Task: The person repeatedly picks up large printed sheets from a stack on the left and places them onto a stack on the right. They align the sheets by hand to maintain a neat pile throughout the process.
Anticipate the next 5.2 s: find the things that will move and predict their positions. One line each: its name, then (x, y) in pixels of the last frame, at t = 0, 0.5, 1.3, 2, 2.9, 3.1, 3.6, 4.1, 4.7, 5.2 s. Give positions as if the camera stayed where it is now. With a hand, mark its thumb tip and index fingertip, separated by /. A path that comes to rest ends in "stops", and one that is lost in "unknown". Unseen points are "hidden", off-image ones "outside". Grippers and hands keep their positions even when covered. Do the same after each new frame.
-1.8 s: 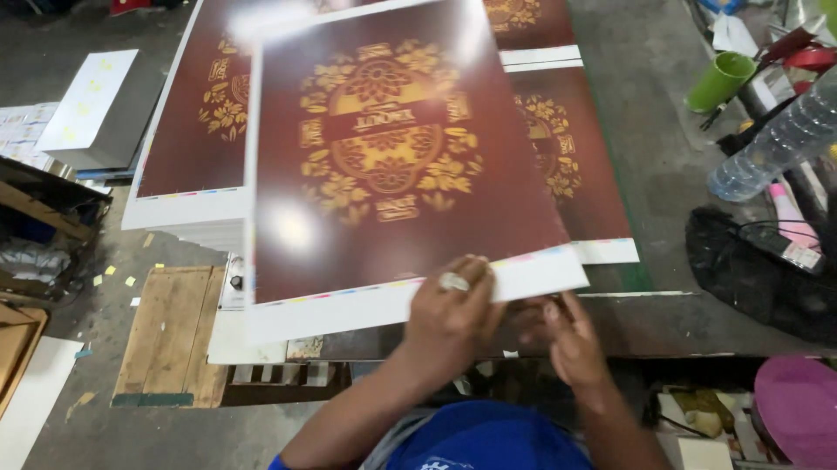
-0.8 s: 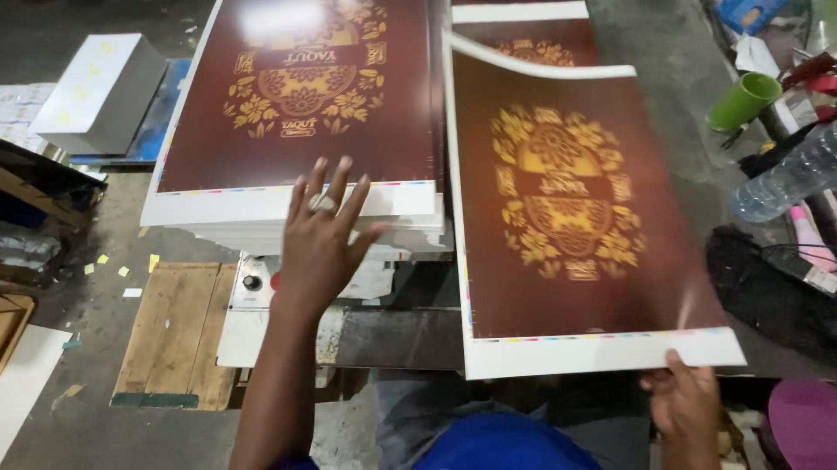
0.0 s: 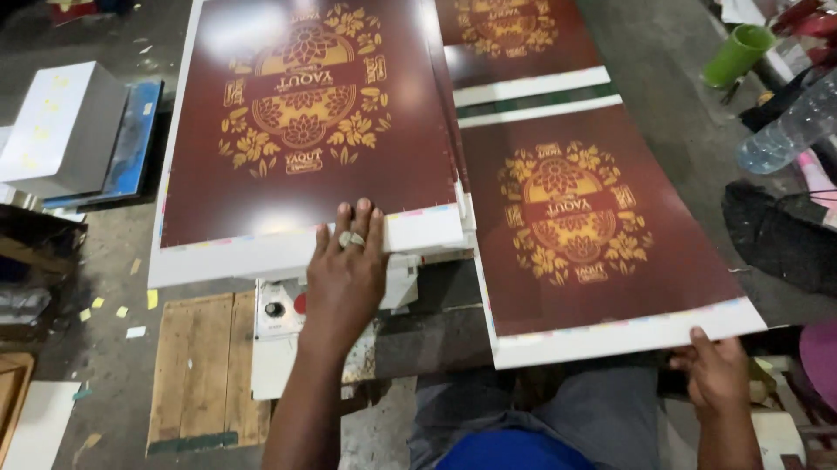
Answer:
maroon and gold printed sheet: (575, 214) (584, 161) (599, 57) (599, 57) (599, 57) (599, 57) (599, 57) (599, 57) hidden hidden
maroon and gold printed sheet: (303, 89) (371, 151) (603, 373) (634, 273) (598, 54) stops
maroon and gold printed sheet: hidden outside outside (335, 140) (428, 227) (516, 244) (598, 247) (616, 258) (633, 264) (630, 133)
maroon and gold printed sheet: hidden hidden hidden hidden (301, 219) (301, 219) (301, 219) (362, 164) (536, 245) (668, 341)
left hand: (383, 247)/(374, 211) (392, 265)/(392, 243) (536, 409)/(525, 353) (406, 259)/(387, 232) (511, 345)/(505, 322) (589, 352)/(585, 316) (453, 298)/(441, 269) (424, 267)/(384, 222) (463, 297)/(458, 282) (509, 324)/(502, 312)
right hand: (696, 329)/(700, 316) (662, 257)/(671, 251) (609, 340)/(603, 325) (719, 380)/(724, 366) (615, 308)/(608, 290) (610, 334)/(569, 315) (674, 338)/(678, 313) (709, 373)/(718, 345) (684, 351)/(682, 344) (644, 326)/(634, 309)

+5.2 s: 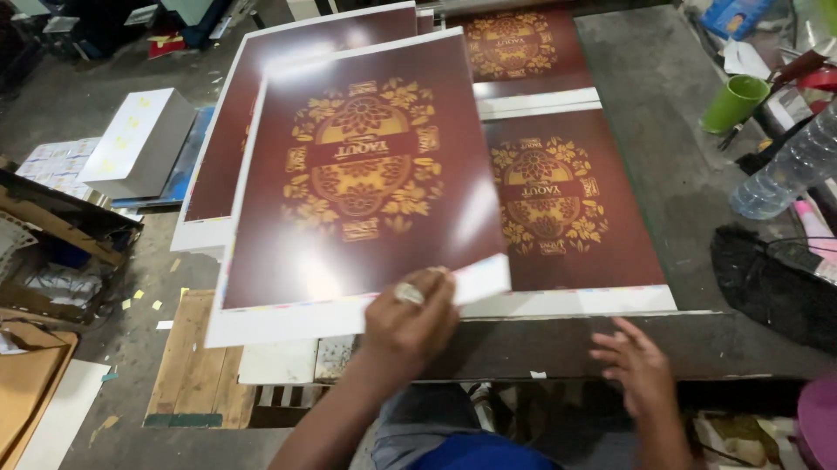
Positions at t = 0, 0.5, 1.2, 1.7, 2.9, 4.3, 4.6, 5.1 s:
maroon and gold printed sheet: (364, 159) (455, 206) (572, 264) (570, 264) hidden (497, 82) stops
maroon and gold printed sheet: (233, 131) (233, 131) (309, 117) (338, 133) (457, 220) (557, 254) (524, 41) (524, 41)
maroon and gold printed sheet: hidden hidden hidden (250, 134) (250, 134) (337, 161) (322, 171) (408, 219)
left hand: (455, 293)/(448, 281) (516, 366)/(506, 308) (366, 243)/(343, 212) (361, 238)/(360, 230) (461, 307)/(445, 270) (396, 281)/(391, 261) (391, 282)/(387, 264) (548, 387)/(533, 338)
right hand: (621, 337)/(616, 321) (606, 331)/(595, 314) (722, 391)/(714, 374) (685, 401)/(689, 385) (615, 329)/(620, 308) (652, 359)/(658, 349) (650, 350)/(651, 342) (571, 329)/(559, 307)

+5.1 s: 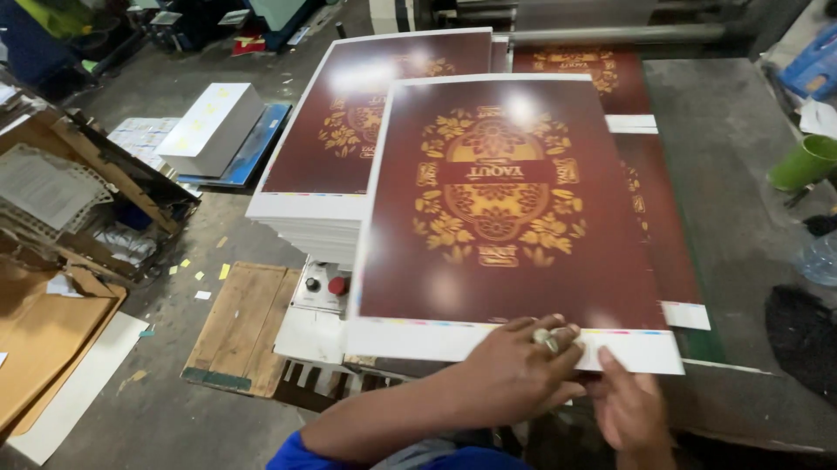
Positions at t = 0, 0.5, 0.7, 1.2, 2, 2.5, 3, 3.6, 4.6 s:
maroon and gold printed sheet: (500, 185) (598, 259) (619, 284) (627, 286) (593, 66) stops
maroon and gold printed sheet: (351, 115) (351, 115) (404, 99) (418, 99) (461, 123) (640, 119) (600, 241) (627, 290) (623, 98)
maroon and gold printed sheet: hidden hidden hidden hidden (334, 102) (334, 102) (334, 102) (405, 97) (456, 151)
left hand: (584, 392)/(575, 342) (438, 243)/(422, 183) (431, 231)/(413, 195) (402, 172)/(403, 176) (454, 269)/(453, 252) (569, 389)/(567, 347) (430, 239)/(427, 206) (427, 220)/(419, 206) (511, 305)/(506, 290)
right hand: (610, 352)/(600, 329) (711, 432)/(715, 414) (729, 457)/(728, 443) (718, 466)/(722, 457) (684, 404)/(693, 393) (576, 360)/(560, 335) (700, 438)/(699, 428) outside/(726, 466) (631, 373)/(635, 357)

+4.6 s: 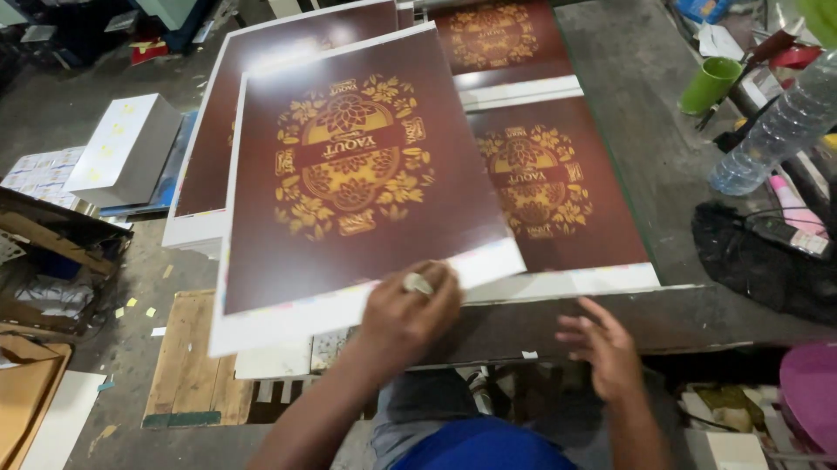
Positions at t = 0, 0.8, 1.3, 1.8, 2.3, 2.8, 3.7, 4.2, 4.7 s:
maroon and gold printed sheet: (353, 157) (506, 216) (564, 243) (552, 226) (509, 72) stops
maroon and gold printed sheet: (217, 124) (217, 124) (305, 101) (318, 117) (342, 146) (418, 162) (560, 245) (547, 230) (507, 69)
maroon and gold printed sheet: hidden hidden hidden (212, 118) (212, 118) (212, 118) (304, 104) (313, 123) (327, 145)
left hand: (461, 291)/(453, 278) (352, 214)/(357, 201) (371, 223)/(351, 193) (362, 218)/(359, 213) (429, 278)/(420, 265) (535, 341)/(522, 303) (377, 227)/(354, 195) (366, 225)/(360, 221) (401, 262)/(395, 245)
right hand: (589, 320)/(590, 303) (660, 355)/(659, 340) (686, 382)/(687, 371) (657, 349)/(661, 338) (629, 328)/(640, 315) (553, 298)/(537, 287) (683, 375)/(682, 363) (652, 351)/(653, 341) (612, 327)/(614, 312)

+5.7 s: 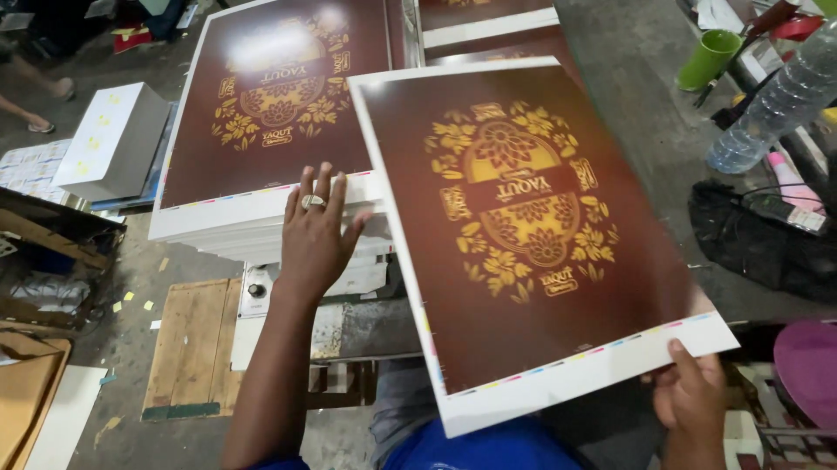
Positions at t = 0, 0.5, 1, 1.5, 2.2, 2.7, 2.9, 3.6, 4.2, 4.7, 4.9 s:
maroon and gold printed sheet: (519, 202) (553, 235) (539, 209) (486, 4) stops
maroon and gold printed sheet: (281, 85) (280, 76) (286, 75) (317, 127) (491, 188) (571, 241) (568, 243) (534, 189) (505, 65) stops
maroon and gold printed sheet: hidden hidden hidden (188, 105) (188, 105) (287, 86) (294, 94) (298, 123) (390, 162) (507, 192) (539, 217)
maroon and gold printed sheet: hidden hidden hidden hidden hidden hidden hidden (196, 109) (196, 109) (196, 109) (281, 89)
left hand: (362, 210)/(346, 181) (354, 206)/(333, 173) (328, 174)/(325, 167) (404, 245)/(396, 232) (376, 245)/(359, 216) (374, 221)/(340, 183) (342, 208)/(338, 190) (338, 238)/(334, 222) (520, 318)/(505, 292) (369, 226)/(357, 202) (376, 216)/(335, 171)
right hand: (673, 341)/(675, 329) (686, 357)/(686, 345) (651, 324)/(654, 312) (593, 309)/(589, 291) (635, 328)/(633, 314) (685, 366)/(686, 351) (682, 370)/(684, 359) (633, 290)/(634, 279) (542, 312)/(524, 286) (639, 335)/(640, 318) (659, 355)/(662, 345)

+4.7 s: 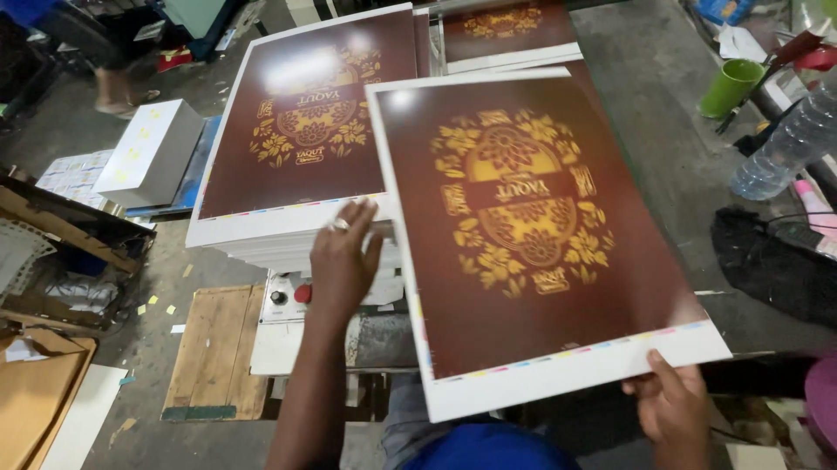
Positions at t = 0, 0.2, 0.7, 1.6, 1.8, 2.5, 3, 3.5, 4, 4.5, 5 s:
maroon and gold printed sheet: (521, 202) (552, 229) (570, 246) (481, 77) stops
maroon and gold printed sheet: (314, 107) (314, 106) (321, 128) (353, 148) (393, 151) (538, 205) (548, 247) (539, 237) (520, 190) (521, 131) (521, 131)
maroon and gold printed sheet: hidden hidden (301, 110) (301, 110) (301, 110) (301, 110) (301, 110) (301, 110) (301, 110) (303, 104) (381, 161)
left hand: (386, 236)/(375, 212) (393, 227)/(355, 182) (351, 227)/(348, 215) (427, 281)/(419, 258) (505, 307)/(490, 279) (267, 265)/(261, 261) (277, 289)/(267, 294) (278, 290)/(269, 293) (370, 226)/(326, 186) (345, 209)/(340, 197) (490, 320)/(481, 284)
right hand: (654, 354)/(655, 337) (676, 376)/(680, 366) (689, 386)/(692, 380) (616, 325)/(617, 309) (555, 329)/(547, 299) (683, 353)/(682, 335) (691, 389)/(694, 377) (675, 375)/(680, 366) (633, 291)/(633, 287) (594, 321)/(594, 304) (514, 306)/(500, 306)

